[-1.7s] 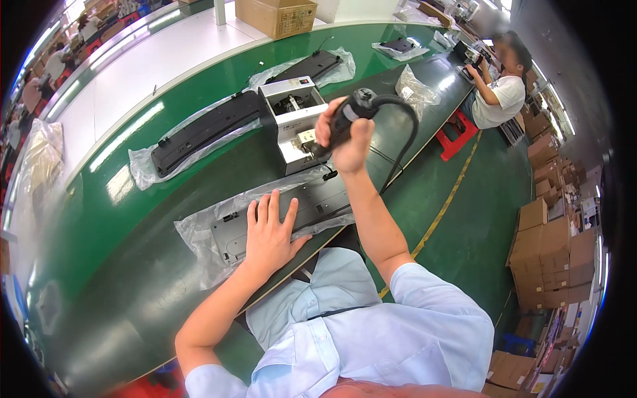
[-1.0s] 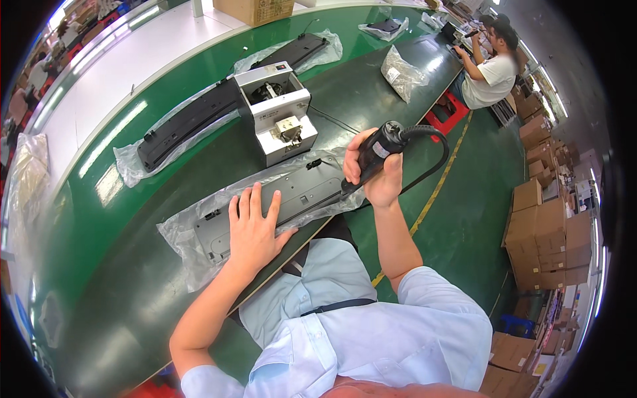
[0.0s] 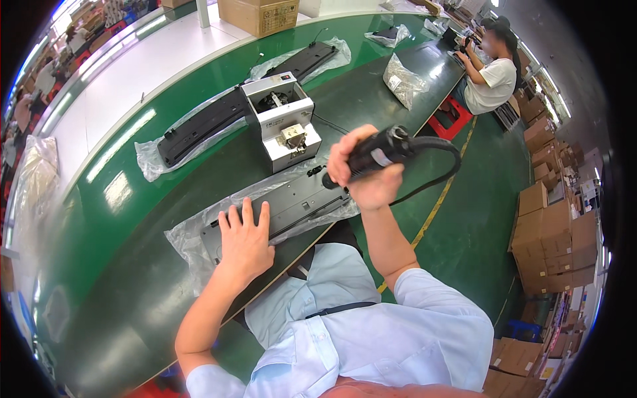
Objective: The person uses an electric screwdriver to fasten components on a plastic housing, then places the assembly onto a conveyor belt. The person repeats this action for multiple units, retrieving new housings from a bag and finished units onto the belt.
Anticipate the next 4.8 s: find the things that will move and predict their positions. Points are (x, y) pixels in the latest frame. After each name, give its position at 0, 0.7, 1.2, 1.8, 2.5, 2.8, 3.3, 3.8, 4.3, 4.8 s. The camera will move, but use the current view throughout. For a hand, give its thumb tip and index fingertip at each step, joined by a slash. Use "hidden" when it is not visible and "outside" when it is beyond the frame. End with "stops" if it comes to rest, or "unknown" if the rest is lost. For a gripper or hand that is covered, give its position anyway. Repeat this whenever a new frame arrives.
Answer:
black electric screwdriver: (370, 157) (297, 152) (284, 161) (312, 167) (302, 179) (296, 127) (221, 198) (242, 182) (289, 175) (228, 269)
black plastic housing on clear bag: (277, 210) (292, 211) (290, 213) (289, 221) (282, 223) (279, 224) (276, 225) (275, 229) (271, 234) (270, 234)
left hand: (271, 246)/(265, 203) (272, 254)/(254, 215) (274, 255)/(253, 218) (264, 255)/(251, 218) (258, 255)/(245, 222) (244, 241)/(228, 227) (242, 243)/(226, 231) (239, 245)/(222, 232) (237, 250)/(220, 232) (232, 245)/(218, 235)
right hand: (404, 168)/(347, 145) (319, 149)/(280, 145) (300, 158)/(269, 156) (341, 169)/(295, 156) (323, 188)/(284, 170) (318, 118)/(285, 116) (233, 208)/(210, 197) (263, 193)/(227, 172) (316, 180)/(271, 162) (242, 291)/(220, 265)

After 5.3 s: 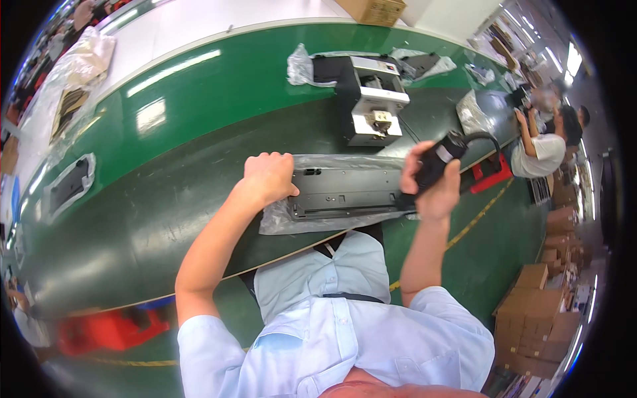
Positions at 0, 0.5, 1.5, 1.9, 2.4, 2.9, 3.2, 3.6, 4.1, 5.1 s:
black electric screwdriver: (432, 166) (433, 203) (388, 194) (388, 194) (390, 196) (386, 195) (387, 195) (385, 195) (384, 196) (375, 202)
black plastic housing on clear bag: (336, 191) (349, 198) (190, 88) stops
left hand: (294, 192)/(284, 170) (349, 225)/(355, 177) (290, 167)/(296, 158) (295, 174)/(302, 170) (296, 174)/(302, 171) (296, 174)/(300, 172) (297, 173)/(303, 173) (296, 173)/(303, 173) (292, 175)/(298, 175) (280, 175)/(285, 174)
right hand: (459, 164)/(417, 150) (430, 184)/(424, 184) (385, 177)/(377, 185) (384, 176)/(376, 185) (385, 177)/(378, 185) (383, 176)/(376, 184) (386, 176)/(378, 182) (383, 176)/(376, 182) (380, 178)/(373, 186) (372, 180)/(365, 187)

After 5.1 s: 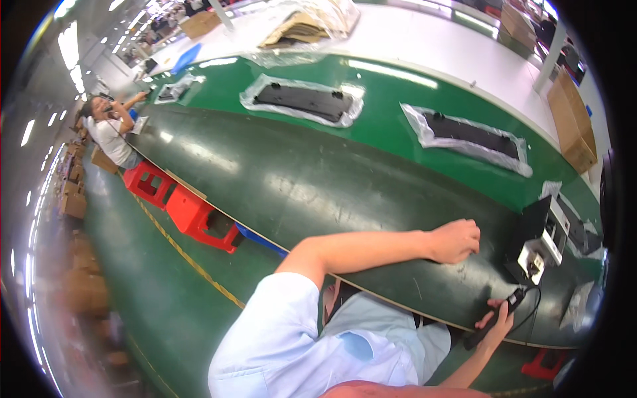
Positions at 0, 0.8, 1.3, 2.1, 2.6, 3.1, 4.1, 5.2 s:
black electric screwdriver: (496, 317) (498, 318) (497, 319) (564, 302) (551, 285) (539, 270) (521, 291) (541, 283)
black plastic housing on clear bag: (303, 100) (317, 102) (388, 131) (490, 290) (488, 284) (481, 278) hidden hidden
left hand: (469, 250)/(473, 252) (320, 121)/(328, 94) (382, 140)/(394, 131) (462, 306)/(487, 280) stops
right hand: (508, 301)/(499, 301) (506, 305)/(498, 306) (504, 306)/(495, 306) (564, 326)/(567, 276) (559, 301)/(549, 265) (550, 282)/(535, 255) (530, 307)/(517, 278) (555, 292)/(545, 268)

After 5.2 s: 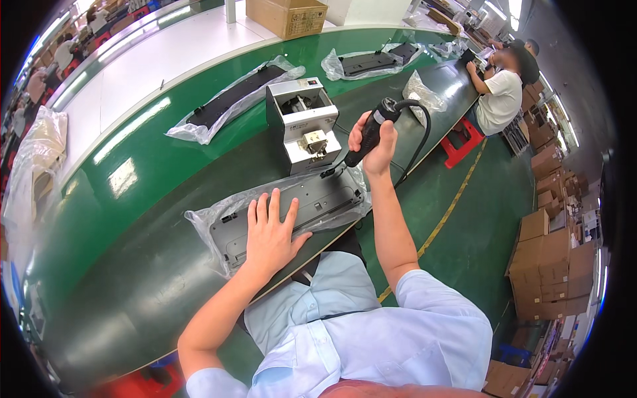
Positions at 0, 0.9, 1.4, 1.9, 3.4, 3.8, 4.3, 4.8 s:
black electric screwdriver: (371, 132) (362, 131) (370, 157) (373, 172) (288, 165) (316, 145) (287, 203) (319, 135)
black plastic housing on clear bag: hidden (280, 214) (275, 217) (272, 220) (291, 219) (289, 223) stops
right hand: (392, 122)/(360, 120) (382, 127)/(345, 119) (396, 159)/(355, 143) (394, 171)/(361, 162) (307, 160)/(278, 155) (339, 140)/(302, 131) (304, 207)/(276, 196) (338, 136)/(302, 121)

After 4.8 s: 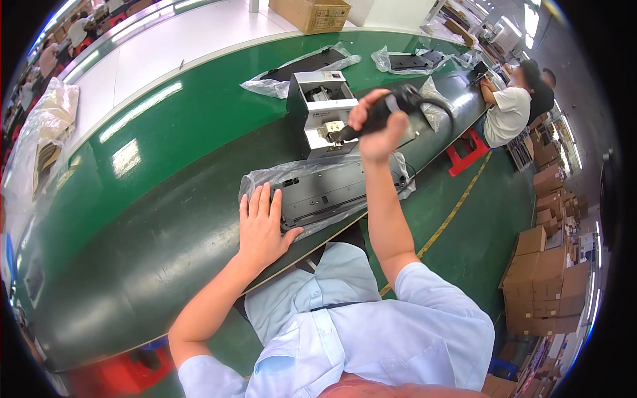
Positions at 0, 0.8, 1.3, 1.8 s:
black electric screwdriver: (380, 112) (286, 150) (374, 112) (340, 175)
right hand: (401, 114)/(363, 101) (301, 147)/(270, 149) (396, 114)/(357, 99) (375, 181)/(322, 166)

